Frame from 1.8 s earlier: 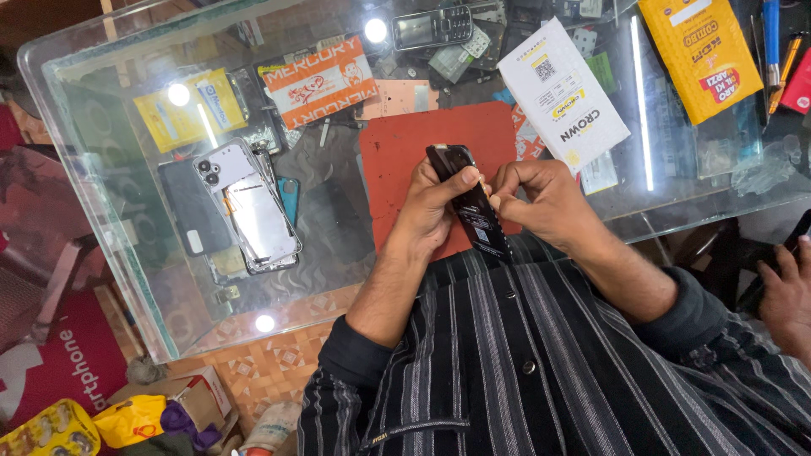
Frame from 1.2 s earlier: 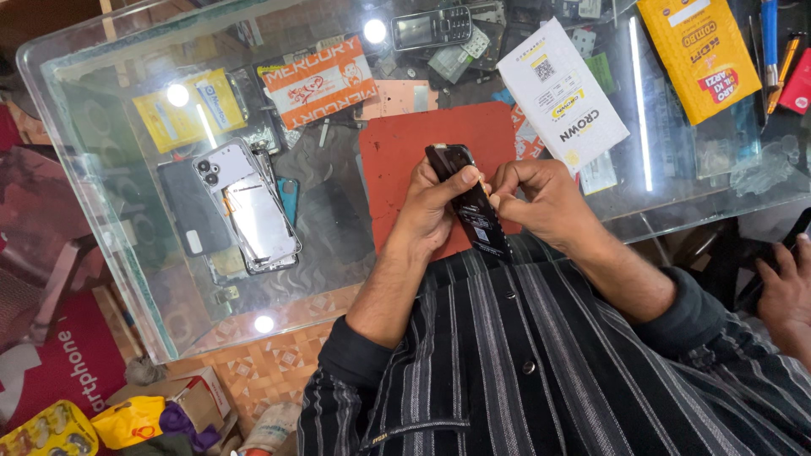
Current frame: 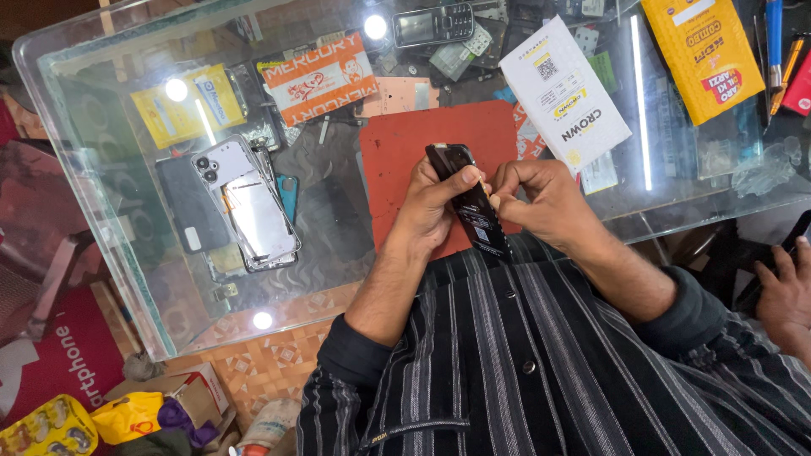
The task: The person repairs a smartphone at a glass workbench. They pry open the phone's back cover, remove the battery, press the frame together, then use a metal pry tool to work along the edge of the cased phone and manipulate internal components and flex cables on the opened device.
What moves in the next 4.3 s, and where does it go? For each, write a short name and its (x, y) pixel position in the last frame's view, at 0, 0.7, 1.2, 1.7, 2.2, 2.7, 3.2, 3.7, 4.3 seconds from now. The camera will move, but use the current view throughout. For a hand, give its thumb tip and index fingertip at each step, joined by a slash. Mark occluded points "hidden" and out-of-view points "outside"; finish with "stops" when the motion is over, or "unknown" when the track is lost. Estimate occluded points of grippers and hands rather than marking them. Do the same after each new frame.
opened smartphone with black screen: (469, 201) (469, 200) (469, 200) (469, 200) (473, 199) (472, 199) (472, 199) (471, 198) (452, 196)
left hand: (472, 171)/(467, 166) (472, 169)/(466, 163) (472, 168)/(464, 159) (473, 167)/(466, 163) (476, 165)/(472, 162) (476, 165)/(470, 157) (474, 165)/(468, 158) (474, 163)/(469, 157) (431, 169)/(439, 125)
right hand: (492, 202)/(503, 205) (493, 201)/(504, 204) (493, 199)/(504, 202) (493, 200)/(504, 203) (498, 196)/(507, 197) (499, 196)/(509, 198) (499, 193)/(506, 196) (497, 193)/(508, 196) (513, 187)/(501, 185)

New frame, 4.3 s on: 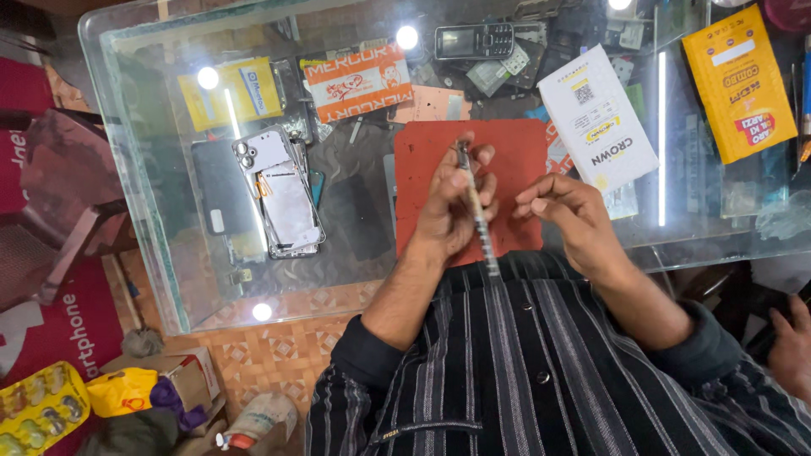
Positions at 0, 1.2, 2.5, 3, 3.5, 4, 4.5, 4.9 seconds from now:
opened smartphone with black screen: (476, 206) (528, 204) (486, 235) (481, 231) (486, 236) (501, 236) (498, 234) (488, 224)
left hand: (459, 178)/(471, 137) (535, 205)/(538, 187) (489, 229)/(504, 215) (448, 206)/(498, 210) (461, 209)/(507, 221) (481, 205)/(523, 224) (475, 205)/(520, 219) (469, 198)/(513, 206)
right hand: (535, 205)/(524, 201) (561, 196)/(559, 183) (505, 217)/(509, 204) (496, 216)/(497, 203) (502, 218)/(510, 207) (521, 219)/(533, 210) (517, 217)/(529, 207) (526, 231)/(537, 229)

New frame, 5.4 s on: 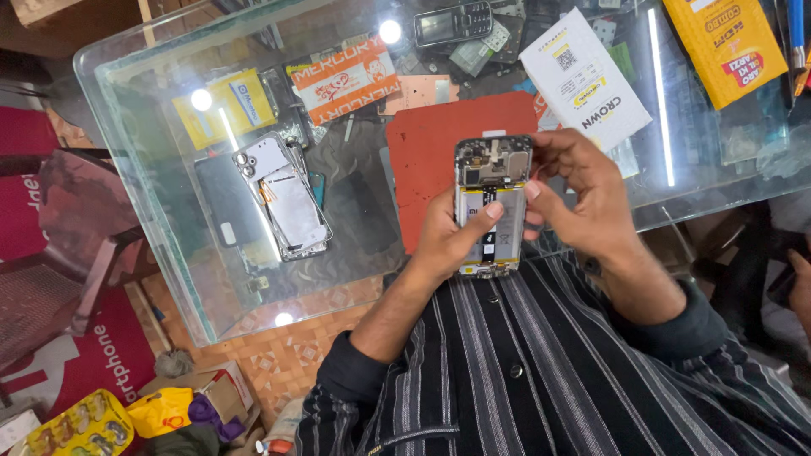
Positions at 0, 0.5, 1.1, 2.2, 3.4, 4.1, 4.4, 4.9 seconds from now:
opened smartphone with black screen: (492, 206) (508, 203) (482, 207) (452, 245) (416, 343) (377, 228) (371, 202) (362, 198)
white CROWN box: (585, 82) (585, 82) (585, 82) (484, 213) (421, 348) (383, 242) (372, 215) (367, 213)
left hand: (494, 207)/(512, 184) (513, 216)/(510, 194) (487, 204)/(503, 182) (451, 250)/(417, 215) (409, 336)/(395, 314) (400, 219)/(354, 218) (393, 189)/(363, 193) (385, 185)/(348, 184)
right hand: (529, 185)/(536, 141) (515, 191)/(514, 161) (532, 165)/(545, 155) (474, 181)/(467, 145) (492, 133)/(474, 132) (495, 159)/(482, 153) (491, 160)/(482, 152) (488, 163)/(480, 154)

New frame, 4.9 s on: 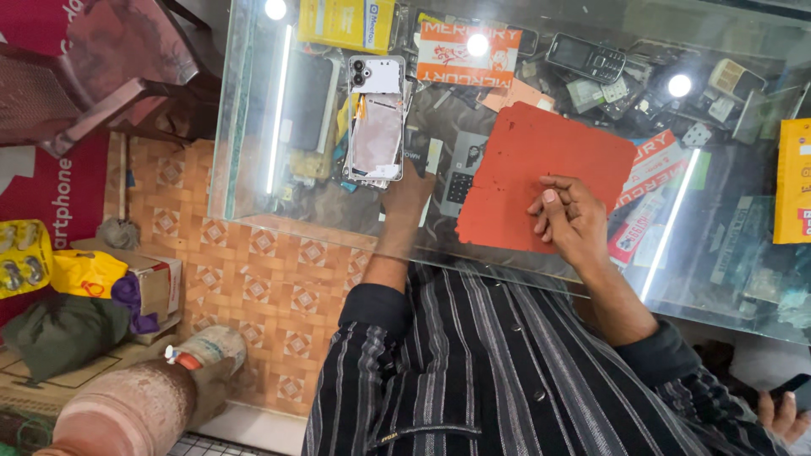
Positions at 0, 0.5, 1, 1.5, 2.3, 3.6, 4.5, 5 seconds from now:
opened smartphone with black screen: (409, 168) (407, 163) (406, 170) (392, 256) (413, 210) (415, 176) stops
left hand: (436, 168)/(402, 150) (432, 167)/(395, 138) (430, 178)/(393, 155) (407, 261)/(394, 245) (415, 198)/(405, 179) (419, 231)/(391, 210) (227, 253)/(211, 241) (134, 147)/(120, 127)
right hand: (549, 194)/(543, 182) (545, 195)/(539, 184) (545, 195)/(537, 184) (544, 193)/(537, 182) (543, 192)/(538, 180) (530, 189)/(531, 178) (413, 128)/(473, 84) (411, 115)/(473, 89)

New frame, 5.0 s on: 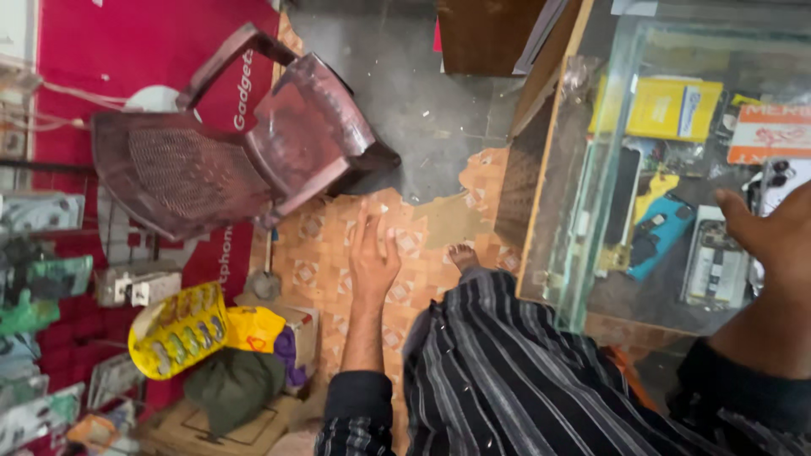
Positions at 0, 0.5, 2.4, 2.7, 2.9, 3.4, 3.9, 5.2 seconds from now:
left hand: (389, 233)/(377, 215) (345, 202)/(344, 190) outside outside outside outside outside outside
right hand: (709, 198)/(788, 167) (501, 150)/(570, 94) unknown

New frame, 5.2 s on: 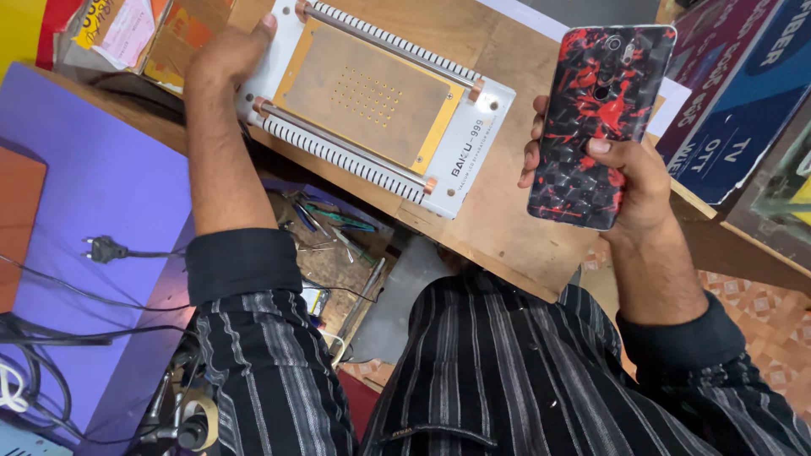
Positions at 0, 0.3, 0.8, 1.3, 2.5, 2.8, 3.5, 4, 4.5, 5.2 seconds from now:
red and black patterned phone: (599, 127) (611, 134) (617, 139) (652, 173) outside outside outside outside outside outside
left hand: (272, 17)/(259, 46) (279, 8)/(290, 12) (275, 13)/(266, 15) (495, 138)/(485, 89) outside outside outside outside outside outside
right hand: (589, 149)/(544, 105) (601, 157)/(556, 108) (606, 159)/(561, 112) (650, 196)/(640, 146) outside outside outside outside outside outside

